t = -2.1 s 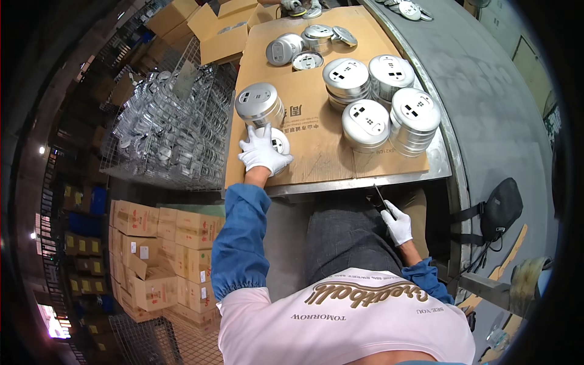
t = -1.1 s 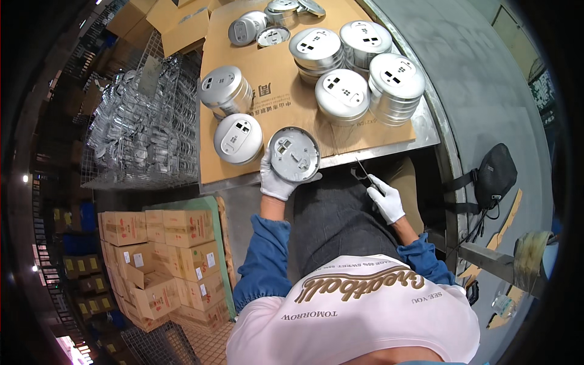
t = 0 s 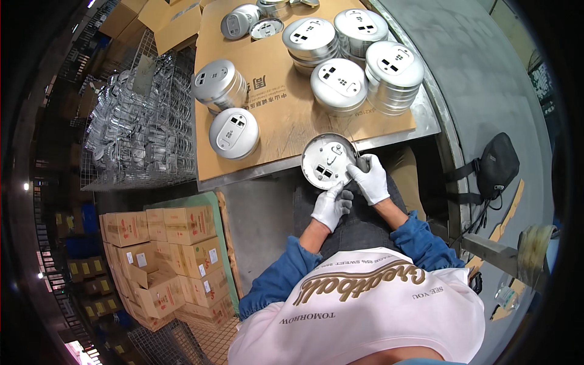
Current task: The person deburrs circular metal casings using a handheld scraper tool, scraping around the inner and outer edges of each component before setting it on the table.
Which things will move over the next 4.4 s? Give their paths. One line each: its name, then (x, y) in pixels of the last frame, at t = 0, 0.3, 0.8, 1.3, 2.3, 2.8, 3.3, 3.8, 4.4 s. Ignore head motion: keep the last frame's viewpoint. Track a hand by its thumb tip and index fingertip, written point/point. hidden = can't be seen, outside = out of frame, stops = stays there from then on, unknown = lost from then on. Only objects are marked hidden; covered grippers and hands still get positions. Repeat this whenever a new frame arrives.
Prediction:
round silver metal casing: (329, 162) (328, 168) (304, 134) (307, 128) (308, 131) (305, 132) (310, 132) stops
thin metal scraper with dark handle: (360, 160) (361, 145) (359, 137) (344, 146) (325, 141) (342, 150) (333, 145) (328, 147) (338, 153)
left hand: (338, 183)/(344, 185) (304, 173)/(315, 170) (292, 133)/(289, 139) (298, 123)/(288, 132) (298, 127)/(291, 134) (294, 129)/(288, 136) (300, 131)/(294, 138) stops
right hand: (350, 166)/(360, 162) (353, 158)/(358, 152) (358, 149)/(361, 135) (350, 153)/(353, 150) (346, 150)/(344, 147) (349, 158)/(352, 149) (353, 150)/(351, 147) (345, 152)/(343, 147) (351, 156)/(355, 151)

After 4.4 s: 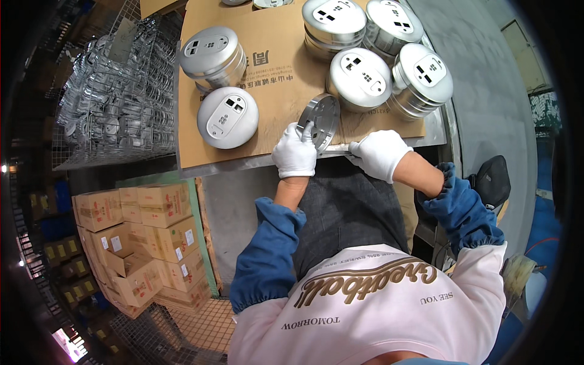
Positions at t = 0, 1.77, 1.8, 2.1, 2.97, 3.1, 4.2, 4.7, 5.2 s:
round silver metal casing: (318, 124) (303, 137) (304, 138) (297, 127) (306, 126) stops
thin metal scraper with dark handle: (346, 152) (363, 144) (363, 145) (362, 150) (330, 145) (326, 145) (333, 148) (327, 148) (331, 153)
left hand: (309, 123)/(298, 129) (274, 125)/(277, 125) (277, 124)/(282, 125) (286, 123)/(282, 134) (297, 128)/(286, 130) (297, 130)/(287, 133) (295, 133)/(287, 138) stops
right hand: (361, 158)/(364, 153) (368, 158)/(367, 140) (369, 160)/(367, 141) (367, 163)/(366, 146) (350, 154)/(348, 151) (350, 155)/(347, 152) (345, 158)/(348, 150) (347, 157)/(342, 149) (350, 159)/(351, 156)

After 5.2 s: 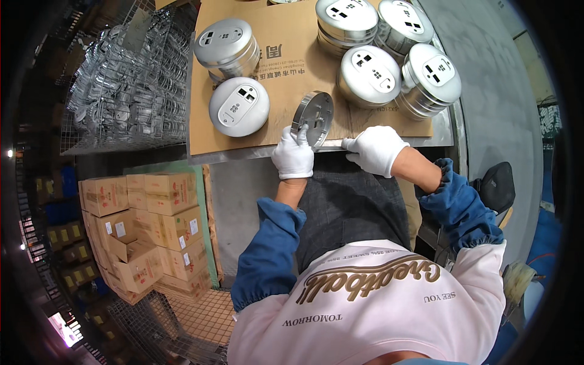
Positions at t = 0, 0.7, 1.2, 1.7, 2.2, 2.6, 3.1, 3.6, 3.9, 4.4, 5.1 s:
round silver metal casing: (313, 121) (316, 122) (307, 124) (299, 124) (306, 144) (308, 120) (314, 121) (319, 123) (313, 121) (312, 123) (320, 123)
thin metal scraper with dark handle: (339, 147) (338, 141) (331, 141) (342, 148) (358, 153) (360, 148) (344, 142) (335, 139) (341, 143) (352, 148) (340, 143)
left hand: (304, 125)/(295, 131) (308, 127)/(299, 132) (297, 127)/(291, 130) (292, 129)/(276, 126) (288, 135)/(293, 136) (296, 117)/(293, 125) (306, 121)/(301, 130) (309, 125)/(303, 130) (301, 122)/(298, 129) (302, 125)/(300, 133) (309, 129)/(303, 133)
right hand: (358, 154)/(359, 151) (359, 146)/(358, 144) (351, 151)/(349, 151) (349, 158)/(348, 144) (364, 167)/(364, 148) (365, 158)/(365, 147) (352, 151)/(355, 145) (356, 144)/(355, 144) (354, 153)/(349, 144) (363, 156)/(363, 149) (356, 152)/(356, 147)

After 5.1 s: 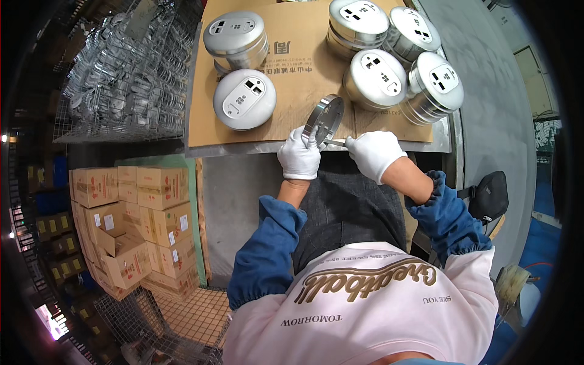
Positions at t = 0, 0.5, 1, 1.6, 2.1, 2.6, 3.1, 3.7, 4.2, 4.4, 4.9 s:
round silver metal casing: (323, 122) (312, 123) (313, 139) (309, 121) (306, 129) (315, 129) (318, 130) (316, 131) (319, 131) (321, 130) (308, 130)
thin metal scraper with dark handle: (343, 143) (342, 147) (364, 145) (372, 150) (346, 154) (344, 151) (337, 150) (341, 155) (341, 153) (340, 151) (339, 157)
left hand: (312, 127)/(306, 132) (302, 124)/(300, 131) (302, 144)/(294, 138) (295, 125)/(301, 136) (299, 129)/(293, 129) (310, 127)/(293, 129) (311, 129)/(298, 131) (307, 132)/(297, 135) unknown
right hand: (359, 152)/(358, 147) (357, 160)/(350, 150) (365, 159)/(366, 143) (373, 164)/(376, 147) (354, 167)/(353, 155) (362, 163)/(358, 158) (355, 160)/(353, 156) (354, 170)/(348, 153) (355, 165)/(352, 156) (355, 162)/(352, 158) (351, 171)/(346, 156)

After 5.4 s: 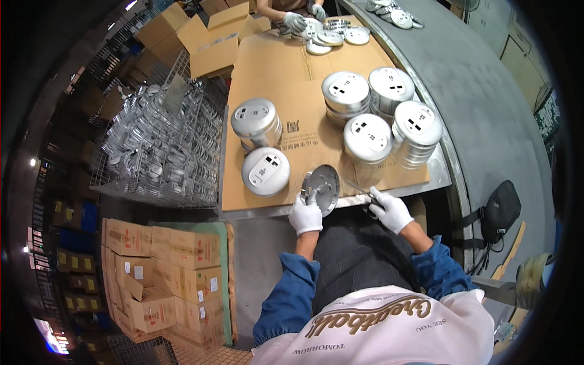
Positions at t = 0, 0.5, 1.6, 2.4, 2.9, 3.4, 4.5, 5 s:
round silver metal casing: (320, 191) (322, 182) (328, 179) (317, 187) (318, 189) (322, 186) (309, 188) (360, 132)
thin metal scraper with dark handle: (368, 193) (362, 209) (349, 196) (354, 203) (365, 202) (354, 208) (365, 207) (387, 207)
left hand: (313, 192)/(305, 194) (319, 178)/(307, 177) (321, 178)/(315, 176) (312, 187)/(306, 182) (305, 188)/(305, 188) (314, 186)/(309, 186) (306, 189)/(299, 181) (363, 166)/(372, 134)
right hand: (372, 208)/(372, 189) (364, 219)/(366, 204) (365, 203)/(362, 201) (360, 213)/(357, 201) (368, 212)/(367, 200) (361, 216)/(363, 213) (367, 218)/(370, 205) (388, 219)/(393, 207)

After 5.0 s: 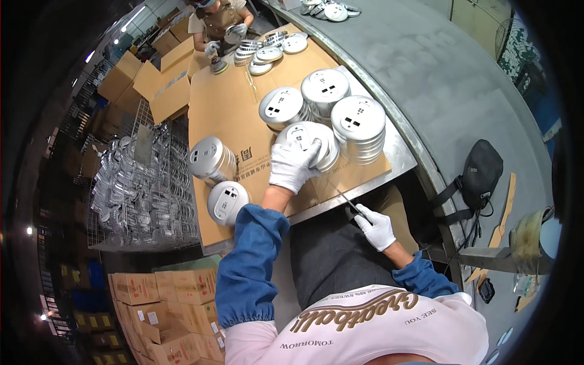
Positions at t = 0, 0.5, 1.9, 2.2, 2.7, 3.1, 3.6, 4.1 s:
round silver metal casing: (228, 203) (228, 203) (301, 235) (300, 223) (285, 206) (288, 195) (290, 194) (293, 193)
thin metal scraper with dark handle: (354, 207) (359, 204) (322, 200) (325, 203) (325, 213) (319, 202) (308, 201) (294, 202)
left hand: (318, 175)/(317, 142) (331, 170)/(318, 144) (273, 222)/(283, 215) (261, 227)/(283, 215) (267, 206)/(266, 206) (273, 183)/(268, 183) (278, 183)/(274, 180) (281, 182)/(277, 181)
right hand: (358, 219)/(360, 205) (362, 215)/(364, 204) (320, 209)/(327, 205) (317, 217)/(321, 216) (325, 221)/(327, 212) (326, 209)/(329, 202) (324, 202)/(325, 201) (313, 203)/(312, 203)

